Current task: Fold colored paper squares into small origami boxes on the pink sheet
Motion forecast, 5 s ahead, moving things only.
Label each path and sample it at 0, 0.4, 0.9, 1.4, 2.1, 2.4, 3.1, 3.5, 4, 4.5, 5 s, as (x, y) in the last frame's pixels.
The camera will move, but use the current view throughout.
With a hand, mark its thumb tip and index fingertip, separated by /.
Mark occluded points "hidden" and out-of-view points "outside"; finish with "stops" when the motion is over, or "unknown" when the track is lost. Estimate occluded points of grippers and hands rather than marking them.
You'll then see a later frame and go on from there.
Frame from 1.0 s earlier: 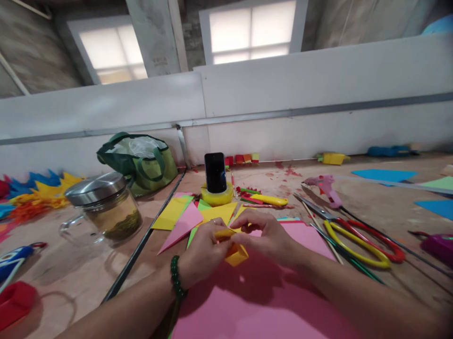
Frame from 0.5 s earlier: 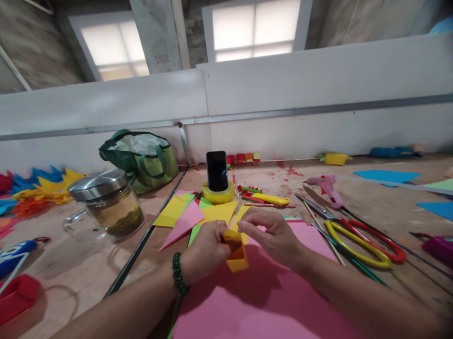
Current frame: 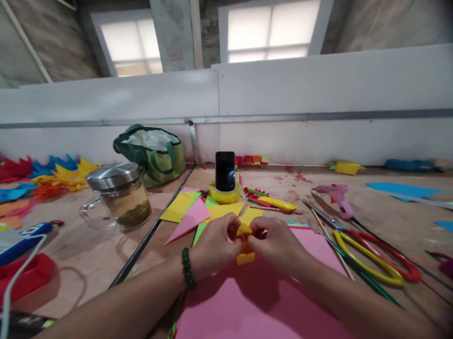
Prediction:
small yellow origami box: (245, 245) (247, 235) (244, 239) (242, 239) (243, 244) (241, 238) (243, 244) (242, 246) (245, 245) (241, 236) (238, 234)
left hand: (238, 243)/(241, 233) (241, 223)/(243, 235) (234, 242)/(241, 249) (233, 237)/(248, 235) (234, 236)/(244, 240) (233, 234)/(238, 244) (234, 240)/(246, 242) (234, 240)/(241, 247) (237, 244)/(245, 247) (242, 215)/(251, 224) (235, 208)/(247, 224)
right hand: (253, 237)/(252, 242) (254, 227)/(252, 233) (252, 238)/(248, 240) (251, 234)/(244, 236) (243, 229)/(244, 237) (246, 232)/(245, 233) (241, 236)/(245, 241) (247, 240)/(240, 241) (251, 239)/(242, 240) (251, 228)/(243, 226) (247, 227)/(243, 229)

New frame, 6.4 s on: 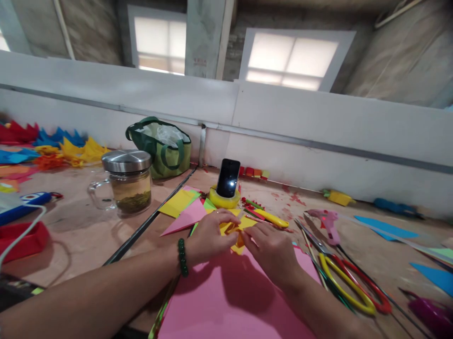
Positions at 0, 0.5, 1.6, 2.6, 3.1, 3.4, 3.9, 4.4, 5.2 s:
left hand: (237, 235)/(241, 224) (231, 237)/(236, 242) (233, 206)/(249, 224) (241, 214)/(248, 220) (237, 212)/(254, 230) (238, 212)/(248, 224) (244, 237)/(249, 230) (240, 218)/(247, 250) (262, 266)/(262, 232)
right hand: (247, 231)/(247, 240) (240, 239)/(242, 243) (244, 233)/(242, 235) (249, 236)/(244, 242) (250, 234)/(246, 242) (250, 231)/(248, 238) (251, 236)/(245, 242) (250, 235)/(239, 232) (253, 236)/(243, 233)

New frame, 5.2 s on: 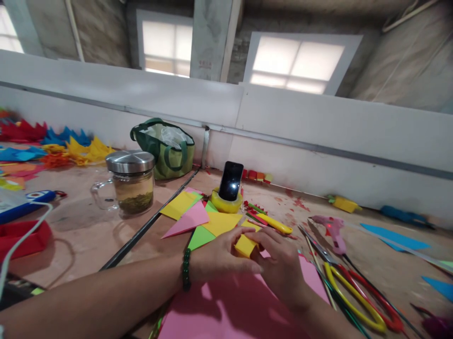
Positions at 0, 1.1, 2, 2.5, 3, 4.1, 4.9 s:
small yellow origami box: (245, 247) (240, 239) (238, 244) (236, 244) (237, 244) (234, 244) (242, 239)
left hand: (265, 275)/(266, 239) (236, 214)/(243, 239) (244, 222)/(249, 248) (240, 219)/(248, 250) (241, 219)/(247, 247) (243, 224)/(247, 234) (248, 232)/(248, 230)
right hand: (256, 242)/(245, 239) (243, 246)/(241, 251) (234, 254)/(236, 265) (232, 253)/(236, 263) (240, 253)/(236, 247) (241, 248)/(240, 256) (241, 245)/(242, 254)

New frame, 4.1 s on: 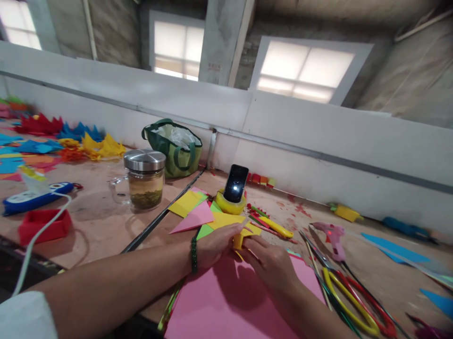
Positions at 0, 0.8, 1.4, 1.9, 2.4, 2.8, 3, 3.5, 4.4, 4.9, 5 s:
small yellow origami box: (239, 242) (245, 238) (246, 235) (246, 236) (246, 237) (264, 241) (268, 240) stops
green paper square: (205, 231) (205, 231) (205, 231) (205, 231) (205, 231) (205, 231) (205, 231) (205, 231) (209, 232) (220, 232) (217, 246)
left hand: (248, 224)/(251, 234) (253, 231)/(252, 230) (258, 239)/(253, 234) (252, 230)/(252, 231) (242, 210)/(246, 219) (224, 203)/(223, 206) (220, 229)/(216, 221) (201, 247)/(197, 235) (204, 242)/(201, 244) (201, 232)/(203, 240) (195, 238)/(195, 246)
right hand: (245, 246)/(243, 254) (245, 244)/(244, 252) (247, 240)/(248, 252) (245, 244)/(248, 253) (249, 240)/(254, 251) (266, 241)/(268, 248) (261, 236)/(268, 240) (261, 232)/(262, 232) (273, 239)/(269, 236) (267, 246)/(261, 248) (267, 246)/(261, 249)

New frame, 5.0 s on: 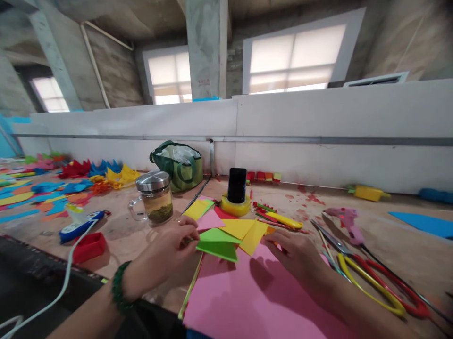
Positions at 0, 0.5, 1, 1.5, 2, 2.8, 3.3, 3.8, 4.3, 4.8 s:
green paper square: (218, 244) (231, 254) (260, 294) (262, 294) (272, 317) (262, 288) (260, 293) (250, 276) (262, 319) (262, 293)
left hand: (197, 240)/(200, 246) (177, 278)/(178, 282) (211, 292)/(219, 269) (232, 311)/(241, 293) (223, 326)/(238, 335) outside/(249, 309) (214, 306)/(215, 298) (226, 314)/(240, 317) outside/(255, 337) (229, 292)/(222, 308)
right hand: (268, 240)/(265, 243) (291, 332)/(279, 255) (310, 337)/(284, 330) outside (320, 336)/(292, 331) (273, 332)/(256, 319) outside (303, 319)/(296, 275) outside (293, 295)/(316, 317)

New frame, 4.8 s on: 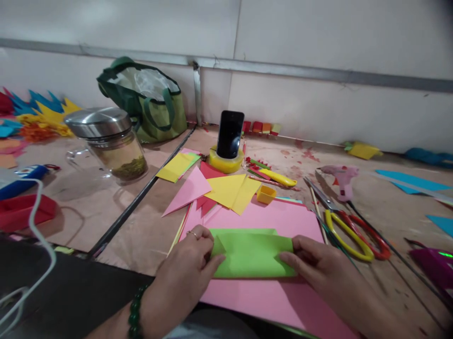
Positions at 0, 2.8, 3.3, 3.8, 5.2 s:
green paper square: (251, 254) (247, 263) (251, 253) hidden (248, 255)
right hand: (281, 252)/(301, 269) (275, 246)/(294, 268) (277, 242)/(287, 255) unknown

